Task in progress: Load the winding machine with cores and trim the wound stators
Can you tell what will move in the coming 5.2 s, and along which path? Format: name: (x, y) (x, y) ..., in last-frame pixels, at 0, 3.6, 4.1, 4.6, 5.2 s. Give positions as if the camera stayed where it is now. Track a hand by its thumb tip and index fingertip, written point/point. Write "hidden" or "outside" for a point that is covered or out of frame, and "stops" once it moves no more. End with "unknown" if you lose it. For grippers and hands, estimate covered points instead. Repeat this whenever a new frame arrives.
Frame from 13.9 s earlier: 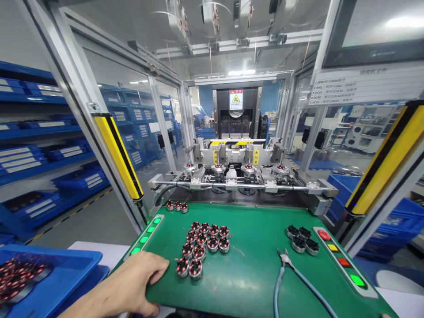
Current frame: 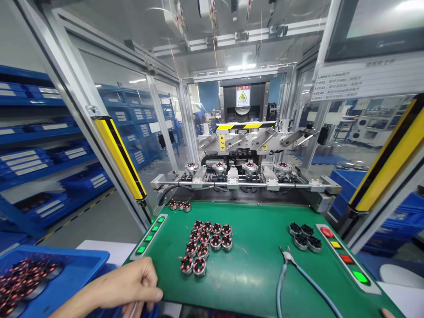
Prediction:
left hand: (162, 301)/(141, 316) (171, 269)/(155, 285) (171, 266)/(156, 281) (161, 216)/(160, 220) (192, 171)/(191, 166)

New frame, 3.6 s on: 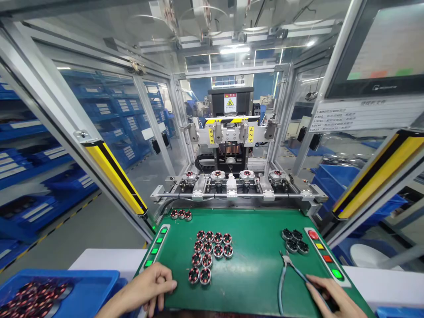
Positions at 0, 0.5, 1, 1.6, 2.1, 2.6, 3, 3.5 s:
copper-wound stator: (217, 174) (217, 174) (217, 174) (219, 174) (221, 172) (220, 173) (221, 173) (233, 241)
left hand: (181, 282)/(167, 294) (182, 280)/(167, 291) (169, 239)/(167, 240) (191, 181)/(189, 175) (193, 177)/(192, 173) stops

